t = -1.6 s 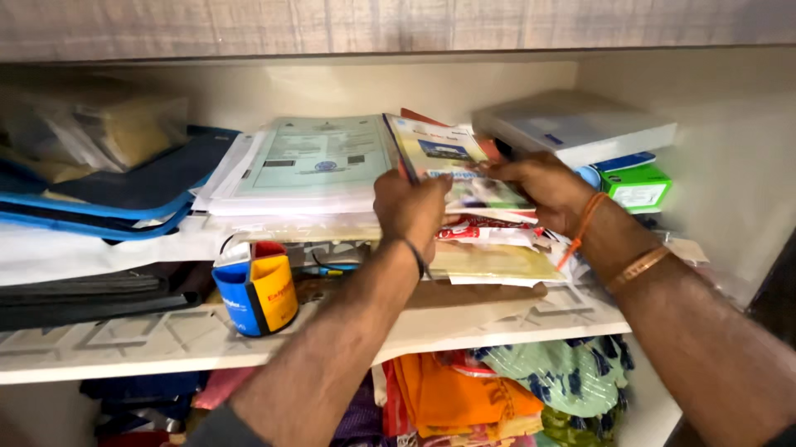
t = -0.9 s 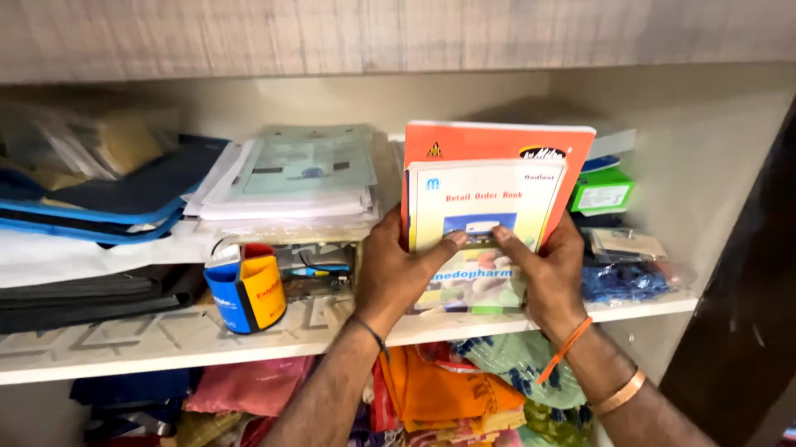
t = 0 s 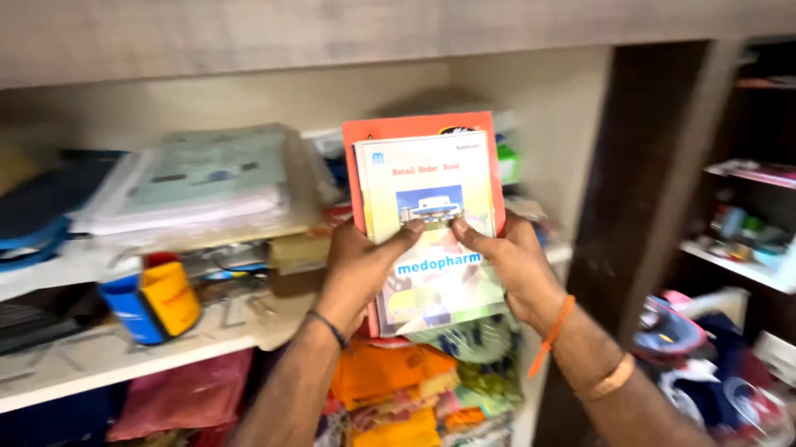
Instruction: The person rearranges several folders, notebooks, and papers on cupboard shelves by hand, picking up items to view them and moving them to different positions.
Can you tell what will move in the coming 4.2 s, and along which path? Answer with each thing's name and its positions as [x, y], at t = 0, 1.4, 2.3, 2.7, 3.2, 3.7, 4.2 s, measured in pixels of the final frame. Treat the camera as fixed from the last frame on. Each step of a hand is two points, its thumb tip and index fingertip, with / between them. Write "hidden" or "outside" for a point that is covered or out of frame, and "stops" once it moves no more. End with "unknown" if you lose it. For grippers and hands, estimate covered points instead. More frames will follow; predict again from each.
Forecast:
stack of notebooks with orange cover: [428, 223] [746, 410] [706, 393] [558, 357] [448, 372] [381, 362] [337, 385]
left hand: [418, 229]/[417, 216] [687, 378]/[678, 364] [656, 351]/[660, 339] [522, 335]/[529, 320] [397, 348]/[415, 334] [326, 330]/[330, 311] [267, 352]/[301, 339]
right hand: [458, 227]/[451, 218] [698, 388]/[728, 304] outside/[687, 330] [551, 413]/[538, 309] [458, 361]/[488, 279] [435, 367]/[419, 329] [385, 387]/[377, 336]

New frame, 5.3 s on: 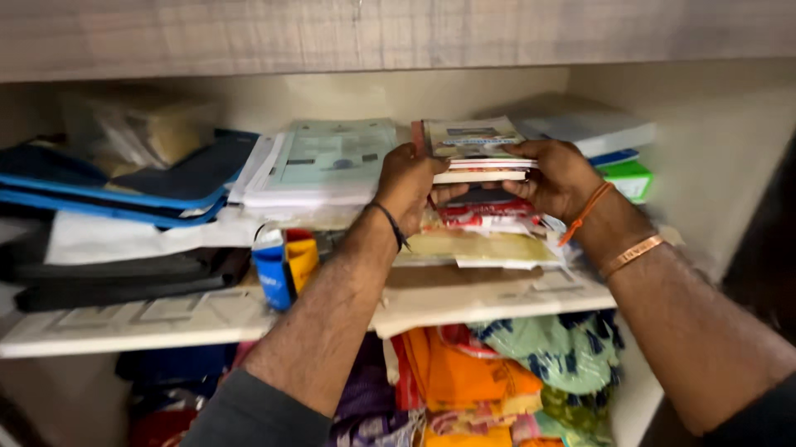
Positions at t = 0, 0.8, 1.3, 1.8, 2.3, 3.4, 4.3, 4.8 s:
stack of notebooks with orange cover: [475, 149] [362, 123] [357, 123] [349, 118] stops
flat white plastic case: [585, 128] [585, 128] [585, 128] [546, 110] [485, 82] [546, 108] [522, 106] [522, 106]
clear plastic container: [139, 128] [139, 128] [139, 128] [139, 128] [139, 128] [139, 128] [213, 102] [473, 103]
left hand: [447, 156]/[446, 148] [340, 139]/[345, 131] [344, 151]/[339, 134] [367, 148]/[364, 125] [361, 162]/[354, 141] [340, 183]/[328, 167] [244, 124]/[142, 64] [482, 137]/[445, 78]
right hand: [516, 143]/[499, 152] [372, 113]/[368, 122] [538, 172]/[539, 113] [569, 139]/[566, 106] [484, 103]/[478, 79] [556, 131]/[551, 98] [374, 178]/[381, 156] [497, 106]/[522, 71]

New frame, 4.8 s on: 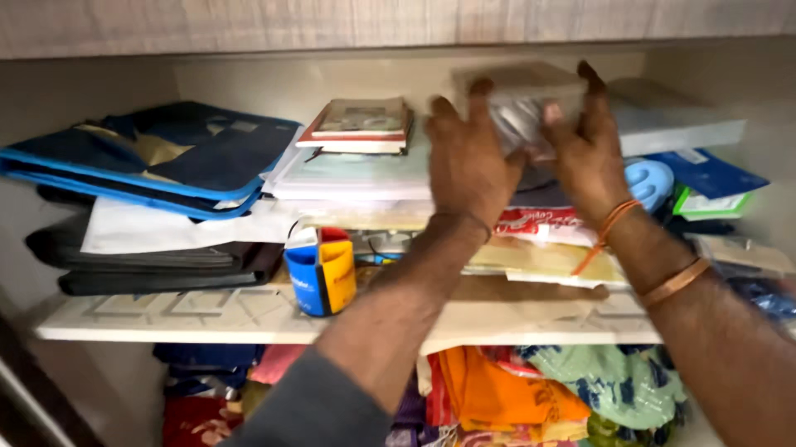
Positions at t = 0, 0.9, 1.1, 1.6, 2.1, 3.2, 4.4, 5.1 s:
clear plastic container: [529, 114] [531, 141] stops
navy zip folder with blue trim: [155, 155] [155, 155] [162, 152] [145, 154] [121, 151] [148, 155] [71, 162] [55, 152]
left hand: [526, 152]/[483, 77] [235, 198]/[212, 151] [191, 211]/[197, 170] [207, 188]/[207, 183] [185, 200]/[189, 188] [198, 220]/[203, 176] [197, 214]/[198, 185] [192, 225]/[192, 184]
right hand: [546, 113]/[577, 70] [477, 161]/[480, 128] [348, 215]/[337, 176] [318, 207]/[311, 170] [226, 217]/[225, 176] [222, 219]/[226, 184] [227, 228]/[217, 179] [220, 223]/[209, 177]

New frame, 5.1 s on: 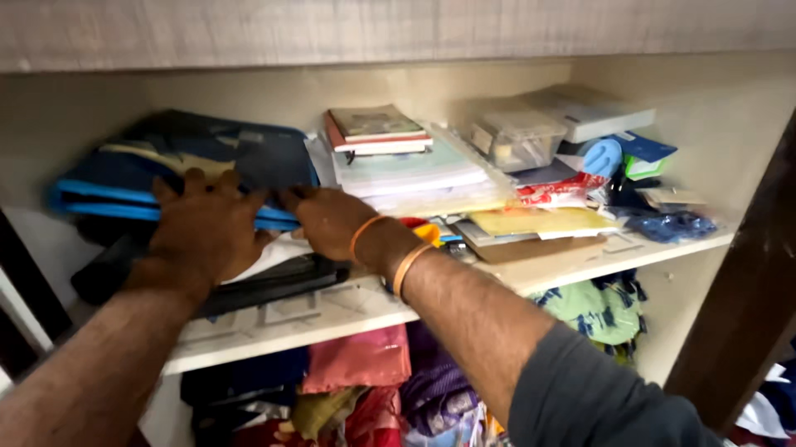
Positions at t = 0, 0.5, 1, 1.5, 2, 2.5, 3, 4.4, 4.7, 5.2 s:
navy zip folder with blue trim: [193, 168] [200, 173] [204, 173] [204, 159] [253, 136] [355, 116] [393, 140] [364, 140] [388, 114] [310, 156]
large printed paper envelope: hidden hidden hidden [273, 200] [273, 200] [249, 184] [242, 178] [196, 158] [197, 128] [238, 108]
left hand: [275, 238]/[264, 198] [269, 243]/[249, 183] [270, 214]/[244, 187] [262, 182]/[230, 159] [241, 183]/[142, 112] [222, 180]/[188, 175] [234, 185]/[193, 165] [156, 142]/[154, 131] [127, 142]/[145, 139] [182, 121]/[198, 114]
right hand: [298, 234]/[282, 189] [294, 238]/[290, 200] [281, 222]/[287, 200] [288, 133]/[303, 126] [317, 118]/[309, 117] [438, 97]/[414, 93] [462, 126]/[460, 123] [426, 169]/[404, 128] [446, 134]/[427, 104] [390, 133]/[363, 128]

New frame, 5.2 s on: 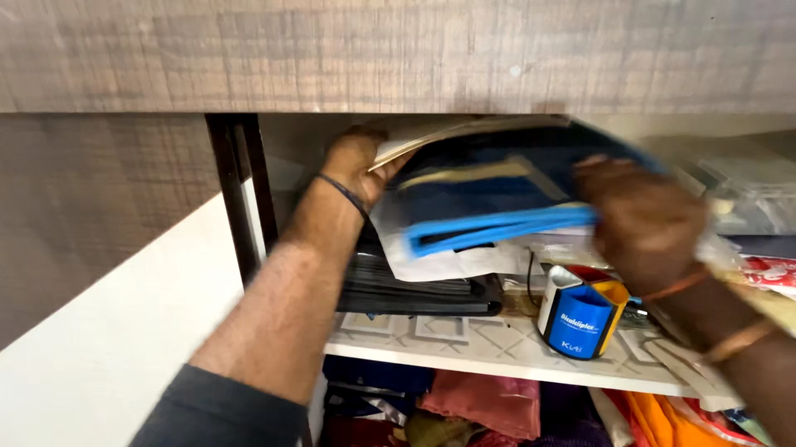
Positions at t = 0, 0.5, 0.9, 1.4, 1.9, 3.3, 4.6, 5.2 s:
navy zip folder with blue trim: [504, 189] [365, 179] [386, 202] [391, 165] [398, 166] [397, 189] [388, 217] [388, 217]
white printed carry bag: [442, 258] [442, 258] [442, 258] [418, 219] [411, 221] [566, 366] [391, 165] [378, 173]
large printed paper envelope: [442, 132] [471, 182] stops
left hand: [378, 133]/[391, 127] [409, 177]/[402, 168] [413, 250]/[407, 191] [426, 190]/[395, 173] [407, 181]/[391, 171] [407, 218]/[402, 183] [412, 256]/[406, 165] [542, 165]/[513, 179]
right hand: [606, 177]/[575, 169] [428, 205]/[418, 179] [421, 258]/[420, 195] [450, 239]/[455, 227] [387, 217]/[395, 202] [741, 407]/[674, 355] [490, 221]/[476, 164] [640, 172]/[655, 201]

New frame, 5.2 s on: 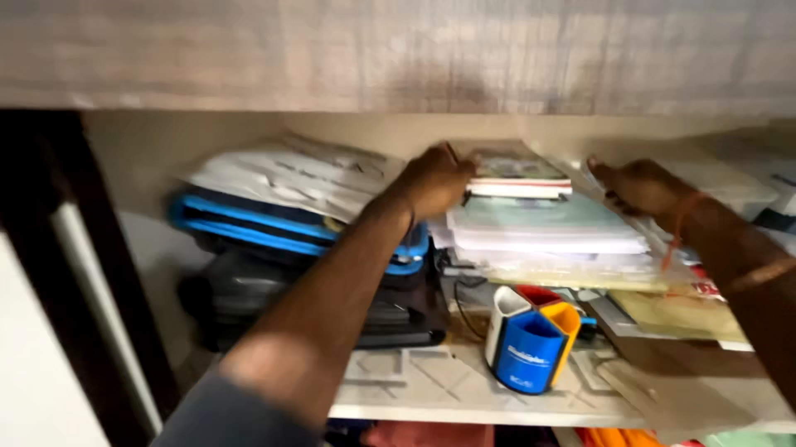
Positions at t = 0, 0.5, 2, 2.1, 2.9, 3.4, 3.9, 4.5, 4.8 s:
stack of notebooks with orange cover: [512, 170] [512, 170] [512, 170] [512, 170] [522, 169] [523, 167] [590, 156] [780, 156] [756, 153]
stack of documents with green top sheet: [541, 223] [565, 246] [569, 231] [566, 232] [561, 227] stops
left hand: [486, 168]/[459, 183] [470, 179]/[457, 186] [487, 197]/[459, 190] [483, 197]/[461, 193] [490, 179]/[477, 187] [502, 149]/[491, 154] [581, 143]/[569, 147] [523, 224]/[497, 192] [527, 222]/[494, 202]
right hand: [585, 173]/[601, 202] [553, 187]/[588, 205] [568, 238]/[595, 205] [568, 244]/[595, 209] [564, 163]/[589, 178] [558, 168]/[568, 174] [642, 153]/[621, 150] outside outside

